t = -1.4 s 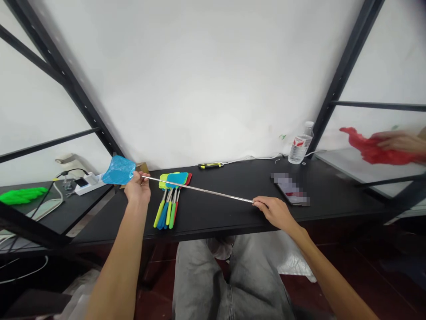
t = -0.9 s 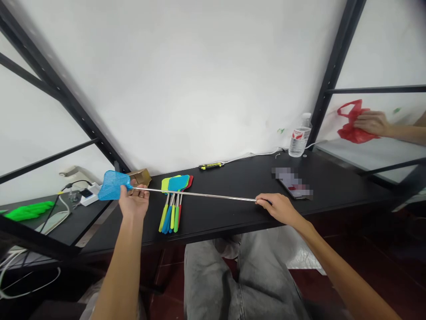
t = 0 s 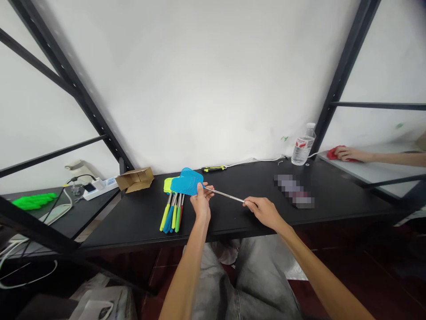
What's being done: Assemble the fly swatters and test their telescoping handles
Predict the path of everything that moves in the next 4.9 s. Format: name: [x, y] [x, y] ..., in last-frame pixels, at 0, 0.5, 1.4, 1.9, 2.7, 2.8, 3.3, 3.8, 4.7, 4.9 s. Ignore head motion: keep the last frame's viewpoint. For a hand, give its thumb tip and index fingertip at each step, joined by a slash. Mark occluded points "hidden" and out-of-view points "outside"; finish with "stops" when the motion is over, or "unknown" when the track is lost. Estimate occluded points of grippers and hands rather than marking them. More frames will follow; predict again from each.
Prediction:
blue telescoping fly swatter: [218, 193] [222, 193] [250, 186] [253, 187] stops
blue telescoping fly swatter: [175, 200] [175, 200] [175, 200] [175, 199] [195, 185] [201, 190] [207, 199] [205, 203] [205, 192] [204, 193]
left hand: [200, 183]/[206, 184] [212, 186]/[217, 186] [223, 193]/[224, 189] [183, 199]/[177, 199] [206, 181]/[205, 183] [214, 185]/[213, 187] [207, 186]/[210, 187] [194, 186]/[198, 189] [165, 175]/[169, 181] [154, 178]/[159, 182]
right hand: [249, 202]/[245, 208] [241, 199]/[237, 205] [262, 194]/[260, 191] [263, 194]/[263, 190] [240, 195]/[234, 191] [233, 197]/[229, 195] [234, 198]/[231, 205] [249, 199]/[246, 199] [255, 197]/[251, 207] [254, 199]/[251, 207]

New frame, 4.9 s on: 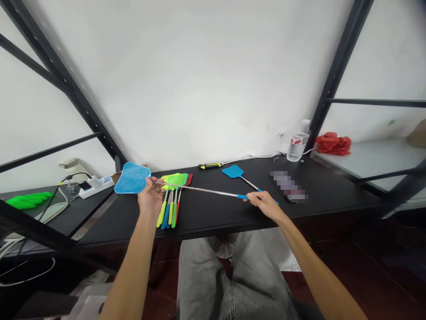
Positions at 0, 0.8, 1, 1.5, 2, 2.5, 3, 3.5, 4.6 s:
blue telescoping fly swatter: [193, 188] [185, 194] [178, 196] [168, 198] [168, 198] [182, 190] [202, 190] [221, 192] [233, 190]
left hand: [149, 175]/[154, 180] [130, 189]/[136, 191] [117, 194]/[125, 195] [103, 198]/[111, 199] [102, 199]/[112, 198] [139, 182]/[147, 185] [176, 180]/[183, 184] [208, 183]/[215, 187] [229, 182]/[236, 183]
right hand: [248, 194]/[245, 203] [250, 195]/[246, 194] [251, 195]/[247, 195] [255, 190]/[254, 197] [259, 187]/[257, 192] [256, 190]/[253, 200] [252, 193]/[250, 205] [251, 194]/[250, 206] [247, 197]/[243, 194]

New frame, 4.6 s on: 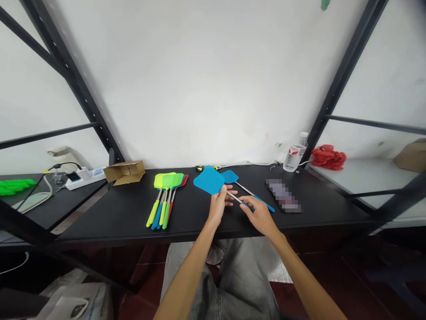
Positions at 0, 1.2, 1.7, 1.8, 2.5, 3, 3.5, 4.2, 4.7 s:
blue telescoping fly swatter: [230, 195] [239, 188] stops
green telescoping fly swatter: [169, 197] [166, 190] [213, 199] [214, 197] [215, 199] [224, 199] [216, 200] [212, 203] [216, 207]
left hand: [226, 186]/[233, 188] [165, 197]/[162, 200] [207, 208]/[211, 207] [210, 207]/[212, 207] [201, 212]/[199, 218] [198, 215]/[195, 227] [169, 223]/[169, 227] [150, 228]/[153, 230] [188, 230]/[187, 244]
right hand: [243, 203]/[239, 199] [247, 185]/[246, 183] [225, 188]/[219, 189] [225, 188]/[220, 190] [236, 179]/[234, 184] [259, 170]/[255, 175] [270, 168]/[267, 172] [280, 173]/[275, 176] [247, 179]/[243, 185]

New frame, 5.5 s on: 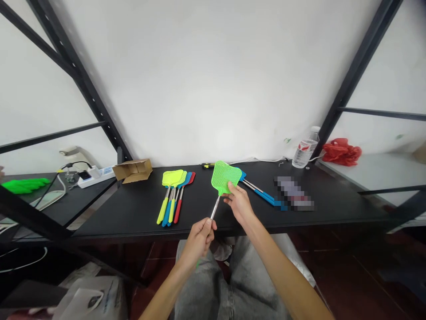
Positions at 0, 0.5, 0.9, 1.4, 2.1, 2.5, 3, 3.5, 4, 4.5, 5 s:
green telescoping fly swatter: [216, 206] [218, 193] [226, 177] [251, 181] [253, 185] stops
neon yellow telescoping fly swatter: [174, 194] [174, 194] [174, 194] [174, 194] [172, 194] [173, 193] [214, 179] [209, 190] [210, 188] stops
left hand: [213, 217]/[215, 229] [219, 195]/[222, 203] [228, 179]/[234, 181] [227, 200]/[224, 191] [182, 194]/[174, 192] [175, 194]/[174, 194] [216, 179]/[216, 183] [204, 181]/[207, 184] [203, 181]/[205, 184] [201, 180]/[205, 182] [196, 179]/[198, 181]
right hand: [229, 182]/[226, 185] [226, 187]/[223, 188] [227, 193]/[223, 189] [258, 188]/[258, 191] [243, 184]/[242, 182] [229, 186]/[226, 188] [223, 189]/[216, 190] [219, 196]/[216, 200] [222, 193]/[220, 192] [223, 194]/[222, 191] [226, 189]/[226, 189]

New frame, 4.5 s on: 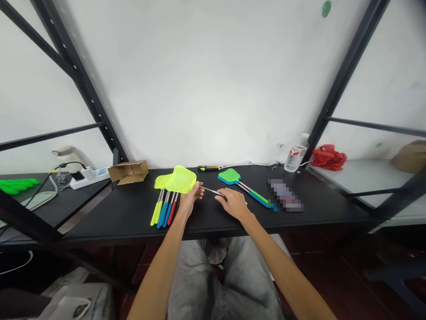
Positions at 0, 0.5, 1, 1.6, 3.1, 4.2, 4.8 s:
neon yellow telescoping fly swatter: [206, 189] [204, 187] [203, 186] [201, 188] [206, 193] [197, 186] [197, 187]
left hand: [198, 182]/[201, 183] [193, 181]/[195, 183] [188, 180]/[189, 182] [185, 180]/[187, 183] [185, 180]/[184, 184] [153, 169]/[154, 174] [149, 169]/[151, 174]
right hand: [219, 195]/[218, 193] [222, 191]/[222, 191] [227, 189]/[228, 190] [226, 195]/[225, 198] [240, 204]/[238, 209] [255, 204]/[253, 205] [261, 204]/[259, 211]

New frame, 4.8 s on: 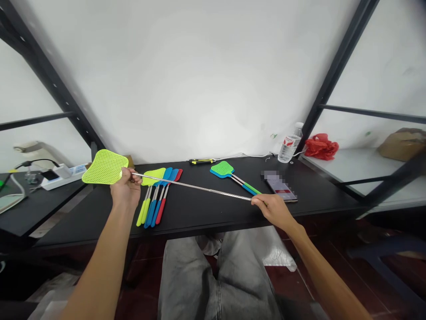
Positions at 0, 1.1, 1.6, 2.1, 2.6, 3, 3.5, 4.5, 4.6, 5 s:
neon yellow telescoping fly swatter: [183, 184] [191, 184] [190, 186] [177, 185] [179, 184] [173, 187] [180, 185] [183, 189] [191, 189] [198, 189]
left hand: [128, 166]/[130, 171] [153, 166]/[157, 173] [148, 166]/[155, 174] [111, 162]/[119, 168] [98, 162]/[109, 166] [71, 173]/[86, 173] [103, 165]/[119, 171] [130, 171]/[142, 177] [148, 171]/[159, 177] [167, 173]/[176, 179]
right hand: [254, 199]/[252, 205] [241, 197]/[239, 206] [232, 201]/[229, 202] [232, 201]/[228, 202] [240, 202]/[236, 201] [253, 200]/[252, 198] [242, 199]/[240, 200] [233, 199]/[231, 204] [232, 199]/[231, 208] [231, 197]/[233, 210]

